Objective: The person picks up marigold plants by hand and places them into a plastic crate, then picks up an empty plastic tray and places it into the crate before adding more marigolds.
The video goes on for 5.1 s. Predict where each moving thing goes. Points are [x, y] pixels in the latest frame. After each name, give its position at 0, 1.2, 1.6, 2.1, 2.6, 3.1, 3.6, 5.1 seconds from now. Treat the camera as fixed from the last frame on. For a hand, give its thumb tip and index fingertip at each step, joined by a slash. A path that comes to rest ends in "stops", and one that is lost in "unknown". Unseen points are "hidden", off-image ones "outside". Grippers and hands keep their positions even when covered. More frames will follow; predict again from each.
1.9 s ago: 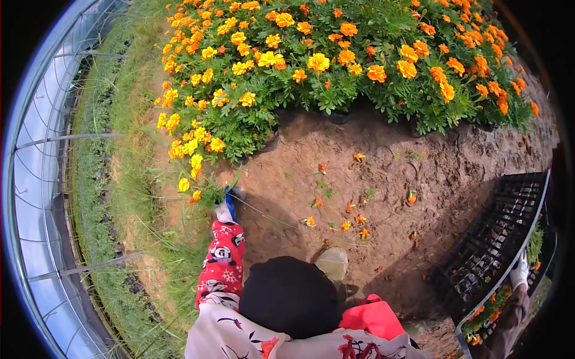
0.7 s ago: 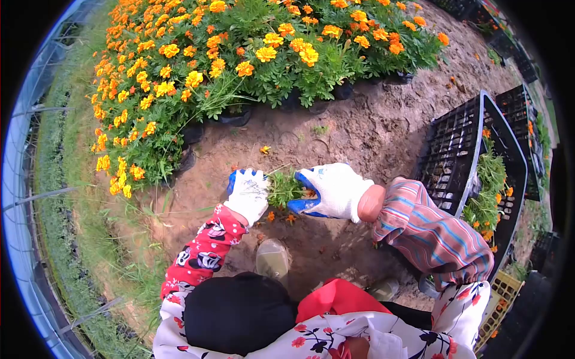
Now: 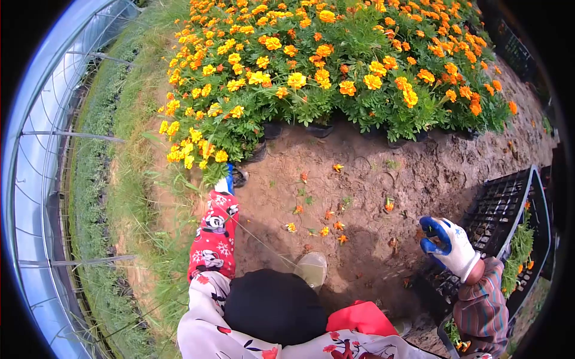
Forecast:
yellow marigold plant: [208, 167] [515, 264] [488, 281] [481, 293] [481, 293] [481, 293] [481, 293] hidden
bunch of potted marigolds: hidden hidden [483, 168] [366, 98] [388, 126] [400, 130] [548, 238] [465, 326]
left hand: [230, 174]/[224, 172] [509, 285]/[513, 276] [481, 300]/[491, 293] [366, 123]/[357, 108] [379, 140]/[376, 127] [387, 134]/[388, 122] [524, 244]/[526, 236] [326, 109]/[329, 100]

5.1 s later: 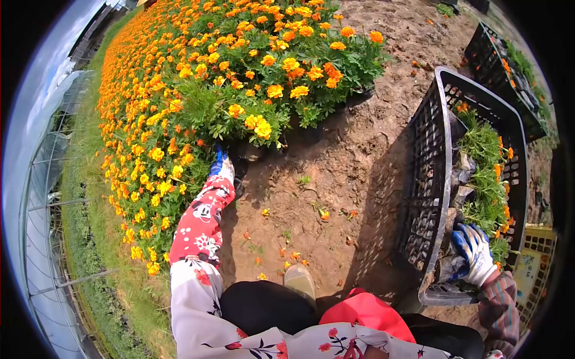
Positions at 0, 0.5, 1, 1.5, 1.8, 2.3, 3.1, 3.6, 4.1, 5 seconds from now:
yellow potted marigolds: [211, 130] [240, 150] [352, 208] [330, 221] [342, 230] [357, 240] [319, 239] [382, 118] [461, 122] [460, 125]
left hand: [228, 172]/[228, 162] [270, 179]/[274, 164] [366, 255]/[368, 240] [355, 273]/[354, 263] [351, 278]/[350, 268] [349, 284]/[347, 275] [326, 282]/[320, 274] [384, 144]/[415, 119] [469, 148]/[476, 130] [313, 126]/[313, 118]
right hand: [454, 276]/[457, 234] [467, 256]/[467, 228] [409, 227]/[410, 202] [427, 181]/[419, 171] [376, 250]/[380, 233] [381, 221]/[369, 201] [389, 199]/[379, 157] [519, 208]/[529, 194] [514, 215]/[522, 198] [513, 211]/[520, 198]

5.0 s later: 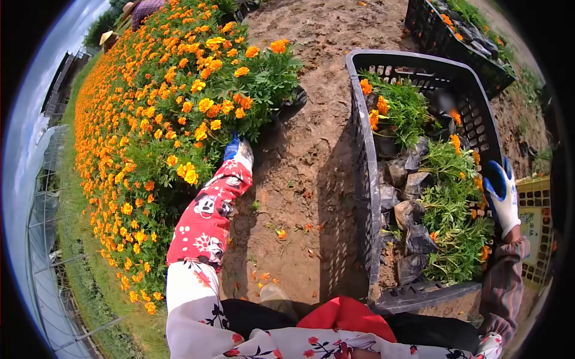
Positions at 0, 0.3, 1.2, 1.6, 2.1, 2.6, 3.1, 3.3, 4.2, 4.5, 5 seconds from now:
bunch of potted marigolds: [214, 135] [218, 188] [338, 86] [413, 153] [417, 166] stops
bunch of potted marigolds: hidden hidden hidden hidden [240, 111] [258, 118] [266, 90] [279, 90] [423, 208] [437, 214] [424, 203]
left hand: [252, 151]/[251, 143] [249, 196]/[246, 196] [369, 105]/[389, 69] [437, 176]/[450, 158] [290, 140]/[295, 131] [293, 127]/[289, 124] [290, 109]/[285, 108] [289, 111]/[288, 107] [430, 228]/[435, 213] [434, 237]/[450, 216] [296, 101]/[302, 92]
right hand: [489, 181]/[495, 163] [490, 181]/[495, 164] [491, 184]/[496, 168] [490, 188]/[497, 163] [487, 185]/[491, 163] [486, 186]/[489, 164] [486, 186]/[491, 168] [485, 189]/[492, 171] [481, 217]/[492, 189] [451, 231]/[454, 203] [451, 226]/[451, 194]

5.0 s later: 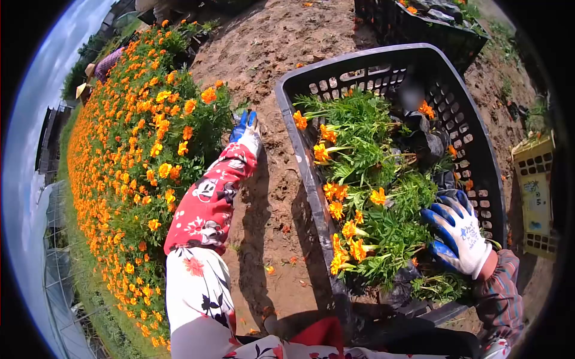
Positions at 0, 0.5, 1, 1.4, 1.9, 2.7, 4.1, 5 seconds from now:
bunch of potted marigolds: [208, 117] [193, 142] [188, 161] [184, 167] [428, 310] [408, 299] [397, 307] [397, 307]
tall leafy marigold plant: hidden hidden hidden hidden hidden hidden [138, 277] [164, 328]
left hand: [253, 138]/[258, 126] [220, 149]/[216, 145] [225, 157]/[223, 154] [200, 185]/[205, 169] [433, 292]/[438, 267] [351, 342]/[369, 325] [169, 268]/[164, 257] [197, 322]/[202, 322]
right hand: [434, 248]/[430, 213] [433, 246]/[428, 210] [432, 241]/[429, 212] [452, 242]/[449, 206] [488, 306]/[512, 260] [444, 291]/[440, 247] [423, 299]/[433, 259] [364, 339]/[334, 319]

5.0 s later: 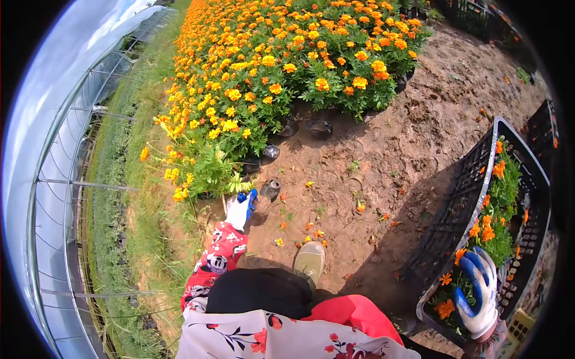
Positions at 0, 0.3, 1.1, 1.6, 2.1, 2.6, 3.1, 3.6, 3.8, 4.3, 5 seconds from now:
tall leafy marigold plant: [211, 169] [273, 85] [490, 89] hidden hidden hidden hidden hidden hidden hidden hidden
black plastic nursery pot: [270, 190] [303, 220] [303, 220] [399, 210] [336, 216] [327, 208] [321, 179] [329, 175] stops
left hand: [253, 191]/[255, 195] [316, 145]/[315, 151] [491, 181]/[481, 176] [390, 222]/[400, 206] [331, 221]/[344, 202] [329, 214]/[332, 206] [307, 164]/[301, 170] [287, 110]/[286, 113] [288, 104]/[284, 104] [293, 114]/[296, 111] [537, 143]/[543, 139]
right hand: [461, 296]/[469, 263] [462, 297]/[474, 269] [469, 210]/[457, 191] [509, 169]/[497, 159] [546, 183]/[545, 184] unknown

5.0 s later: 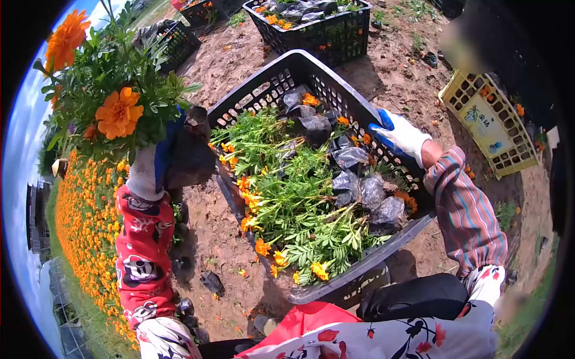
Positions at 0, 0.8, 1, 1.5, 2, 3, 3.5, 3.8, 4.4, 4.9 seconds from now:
orange potted marigolds: [130, 103] [265, 112] stops
yellow potted marigolds: hidden [157, 314] [157, 314] [189, 310] [181, 286] [190, 311] [189, 337] [177, 333] [119, 269] [280, 161]
left hand: [165, 139]/[173, 113] [210, 254]/[205, 245] [200, 304]/[201, 303] [196, 301]/[192, 303] [199, 290]/[195, 284] [213, 309]/[209, 303] [198, 326]/[199, 321] [179, 320]/[182, 315] [142, 268]/[149, 252] [249, 168]/[254, 149]
right hand: [370, 127]/[375, 122] [378, 123]/[376, 114] [396, 117]/[392, 106] [398, 111]/[394, 105] [248, 157]/[237, 132] [206, 284]/[194, 265] [221, 244]/[204, 239] [222, 249]/[206, 244] [238, 242]/[225, 229] [346, 97]/[313, 81]

